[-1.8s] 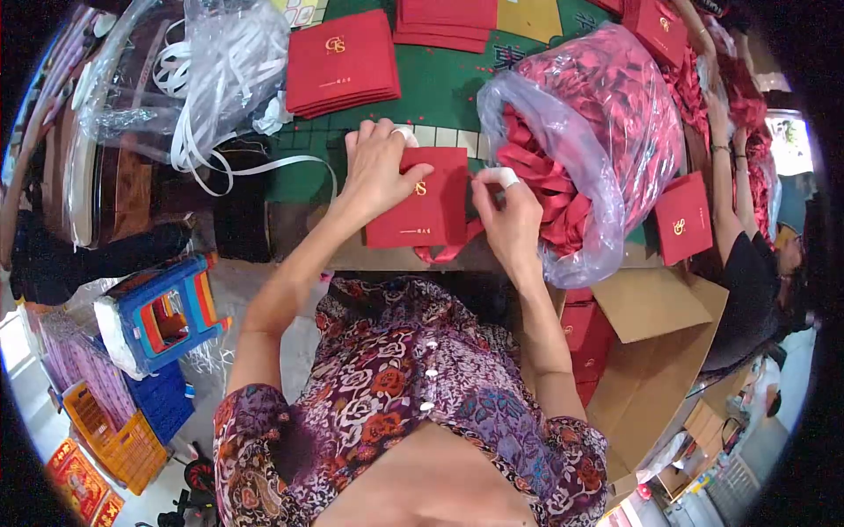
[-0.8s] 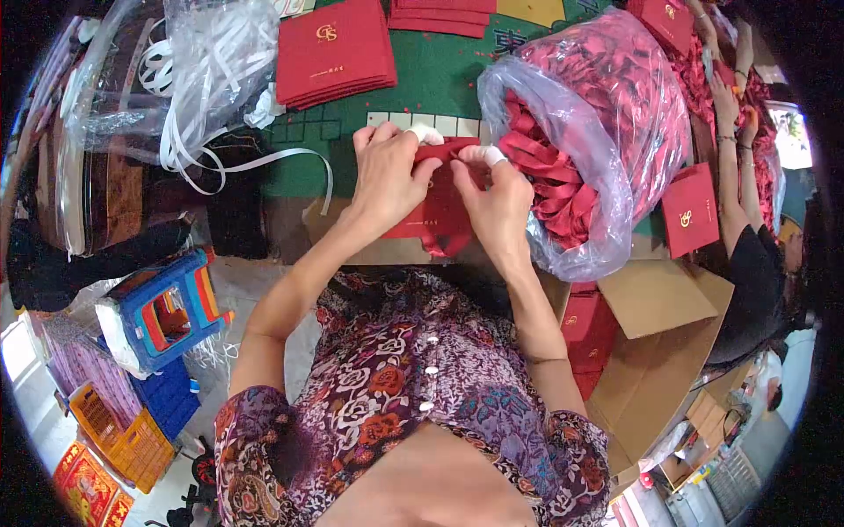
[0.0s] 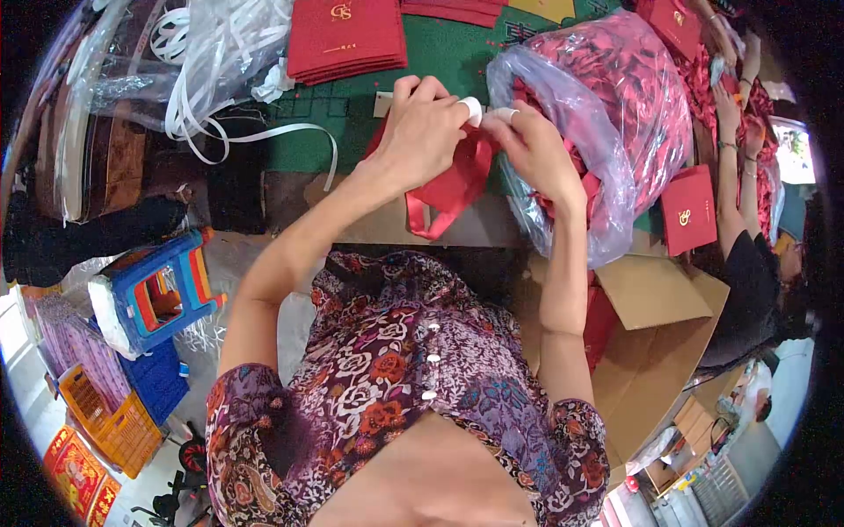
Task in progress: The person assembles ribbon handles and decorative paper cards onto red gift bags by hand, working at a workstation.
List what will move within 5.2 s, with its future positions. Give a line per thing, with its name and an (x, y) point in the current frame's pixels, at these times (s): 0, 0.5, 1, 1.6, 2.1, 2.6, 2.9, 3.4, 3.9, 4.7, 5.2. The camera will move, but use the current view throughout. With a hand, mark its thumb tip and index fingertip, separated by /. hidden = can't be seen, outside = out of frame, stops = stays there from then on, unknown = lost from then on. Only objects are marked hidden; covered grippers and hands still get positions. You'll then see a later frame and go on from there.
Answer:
red gift bag with gold logo: (438, 169) (443, 172) (438, 151) (437, 174) (435, 170) (428, 172) (434, 177) (430, 187) (438, 193) (456, 199) (449, 199)
red satin ribbon: (442, 221) (448, 216) (471, 174) (484, 156) (478, 146) (473, 144) (480, 144) (485, 149) (491, 148) (466, 192) (449, 222)
left hand: (460, 137)/(468, 122) (477, 144)/(477, 125) (465, 118)/(459, 99) (449, 136)/(454, 118) (392, 140)/(400, 122) (412, 142)/(412, 118) (418, 147)/(414, 125) (423, 146)/(423, 135) (424, 151)/(424, 146) (444, 173)/(437, 155) (436, 164)/(432, 151)
right hand: (489, 130)/(488, 123) (488, 101)/(489, 109) (439, 221)/(452, 208) (489, 170)/(500, 170) (460, 177)/(475, 160) (436, 165)/(444, 156) (446, 160)/(451, 154) (445, 162)/(449, 157) (439, 164)/(445, 162) (467, 142)/(472, 138) (445, 149)/(448, 153)

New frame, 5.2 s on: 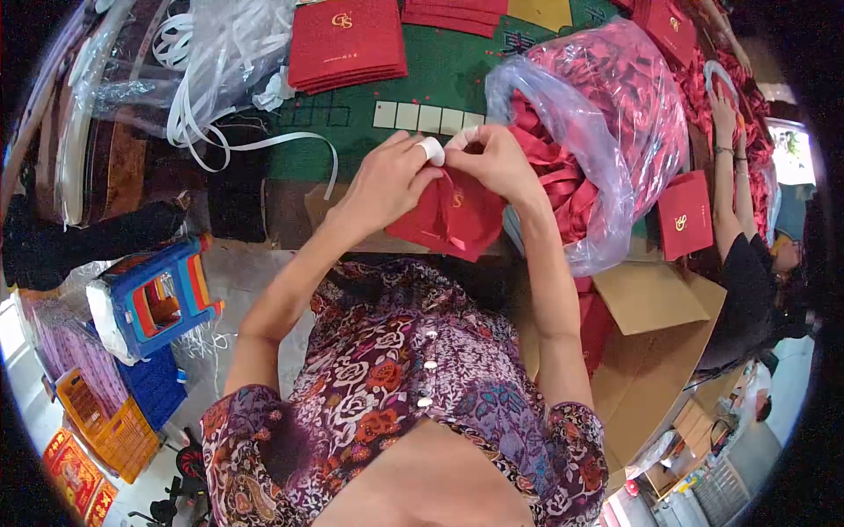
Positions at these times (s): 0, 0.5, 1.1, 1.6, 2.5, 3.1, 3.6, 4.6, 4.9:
red gift bag with gold logo: (448, 208) (447, 209) (452, 204) (457, 202) (448, 210) (437, 192) (455, 200) stops
red satin ribbon: (448, 231) (463, 223) (464, 216) (464, 214) (470, 166) (447, 120) stops
left hand: (436, 174)/(432, 161) (430, 167)/(428, 150) (453, 144)/(443, 137) (464, 143)/(457, 140) (417, 228)/(397, 171) (451, 259)/(463, 209) (454, 192)/(456, 157) (450, 178)/(462, 163) (448, 177)/(460, 164)
right hand: (444, 159)/(447, 162) (473, 123)/(478, 123) (479, 138)/(484, 127) (477, 135)/(474, 132) (510, 93)/(515, 80) (462, 173)/(479, 143) (523, 190)/(524, 179) (471, 177)/(479, 176) (469, 176)/(478, 173)

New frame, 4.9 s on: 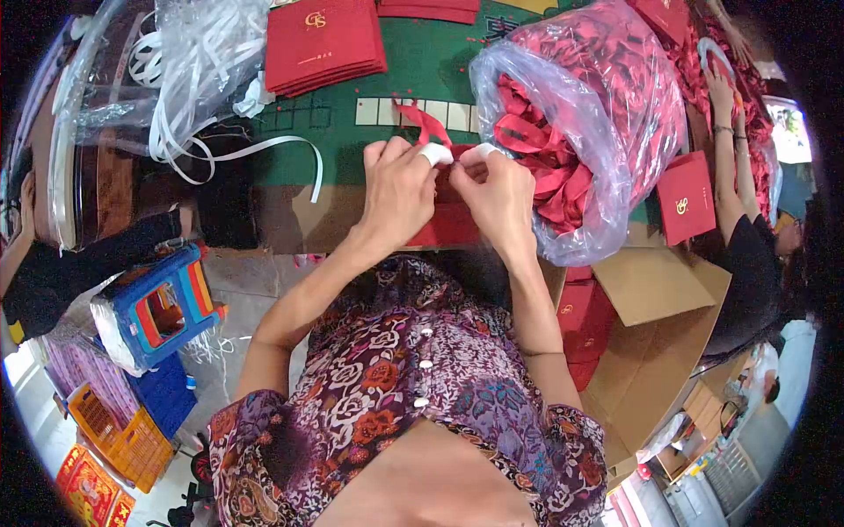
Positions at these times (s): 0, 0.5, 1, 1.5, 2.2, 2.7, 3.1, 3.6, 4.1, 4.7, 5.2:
red gift bag with gold logo: (443, 200) (436, 211) (426, 214) (431, 210) (424, 176) (424, 176) (424, 176) (419, 177) (414, 184) (428, 202) (439, 212)
red satin ribbon: hidden (452, 158) (485, 198) (468, 165) (481, 182) (472, 199) (478, 156) (491, 138) (486, 152) (485, 152) (435, 183)
left hand: (434, 172)/(444, 158) (437, 173)/(437, 155) (440, 180)/(447, 172) (446, 171)/(437, 158) (469, 224)/(469, 190) (398, 196)/(406, 179) (412, 195)/(404, 173) (397, 145)/(404, 122) (399, 147)/(406, 135) (403, 157)/(406, 147) (417, 179)/(412, 162)
right hand: (455, 170)/(465, 166) (457, 172)/(465, 161) (460, 168)/(459, 166) (499, 159)/(507, 151) (484, 135)/(473, 143) (495, 175)/(504, 159) (422, 188)/(421, 184) (433, 148)/(436, 141) (422, 156)/(431, 152) (419, 168)/(431, 155) (438, 158)/(441, 148)

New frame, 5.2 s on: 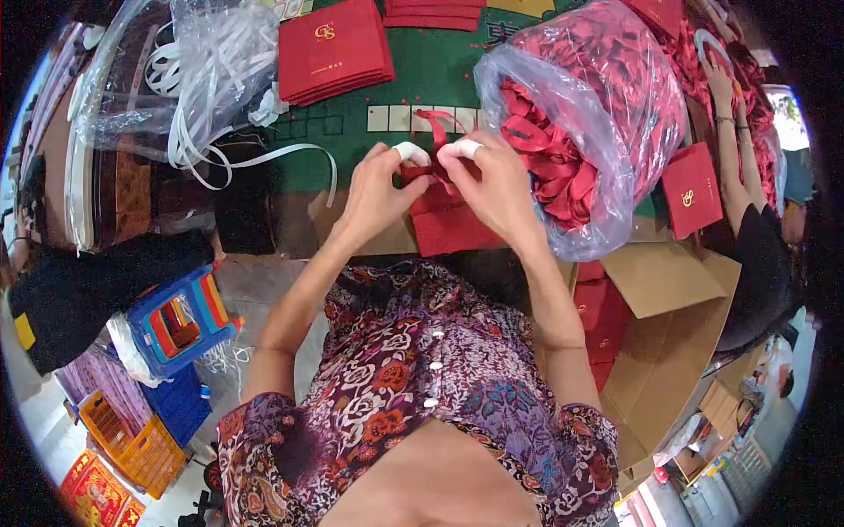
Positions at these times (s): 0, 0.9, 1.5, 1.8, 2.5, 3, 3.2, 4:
red gift bag with gold logo: (451, 211) (441, 219) (437, 210) (440, 204) (454, 175) (445, 203) (430, 167) (439, 1)
red satin ribbon: (446, 184) (463, 187) (464, 179) (465, 174) (466, 145) (461, 139) outside outside
left hand: (428, 181)/(423, 165) (419, 185)/(417, 169) (435, 136)/(426, 132) (430, 135)/(427, 134) (440, 175)/(414, 126) (434, 213)/(412, 155) (396, 155)/(380, 120) outside
right hand: (448, 159)/(450, 149) (444, 126)/(447, 129) (465, 140)/(478, 142) (473, 131)/(472, 127) (495, 114)/(487, 114) (492, 72)/(491, 71) (528, 112)/(531, 88) (485, 198)/(482, 184)

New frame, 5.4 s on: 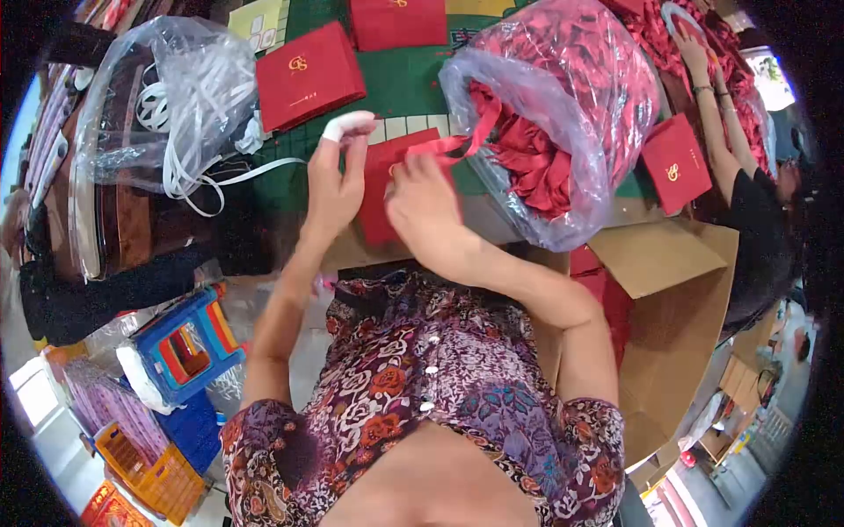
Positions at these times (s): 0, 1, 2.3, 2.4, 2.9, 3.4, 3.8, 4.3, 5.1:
red gift bag with gold logo: (400, 178) (365, 173) stops
crumpled white tissue: (252, 136) (252, 136) (252, 136) (252, 136) (252, 136) (250, 129) (307, 165) (387, 203) (389, 191)
left hand: (362, 136)/(370, 121) (411, 215)/(404, 193) (342, 137)/(362, 115) (315, 138)/(349, 114) (251, 137)/(304, 102) (251, 143)/(239, 127) (276, 172)/(280, 164) (384, 204)/(390, 187) (397, 203)/(399, 183)
right hand: (405, 205)/(404, 185) (398, 202)/(370, 186) (371, 219)/(371, 208) (370, 223)/(364, 212) (380, 229)/(370, 219) (415, 224)/(408, 217) (361, 244)/(358, 239) (435, 134)/(434, 191) (386, 151)/(362, 162)

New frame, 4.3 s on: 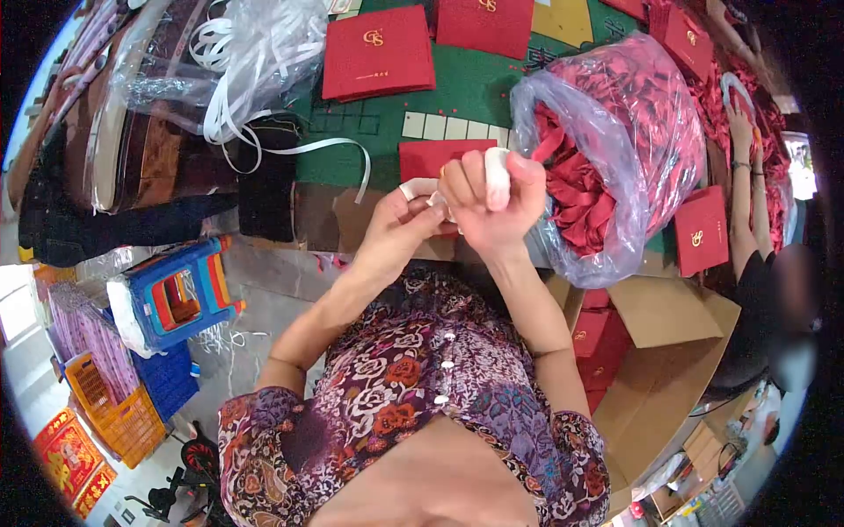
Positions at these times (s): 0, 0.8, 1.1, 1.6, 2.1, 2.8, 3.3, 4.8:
red gift bag with gold logo: (433, 165) (433, 165) (433, 165) (433, 165) (433, 165) (433, 165) (433, 165) (456, 183)
crumpled white tissue: (439, 204) (442, 192) (399, 151) (332, 130) (393, 214) (441, 351) outside (320, 103)
left hand: (439, 205)/(448, 189) (449, 206)/(455, 186) (378, 164)/(384, 146) (306, 143)/(306, 127) (317, 200)/(306, 200) unknown
right hand: (521, 156)/(503, 210) (462, 156)/(434, 160) (378, 254)/(372, 238) (399, 227)/(387, 207) (464, 198)/(450, 162) outside outside (507, 181)/(511, 176)

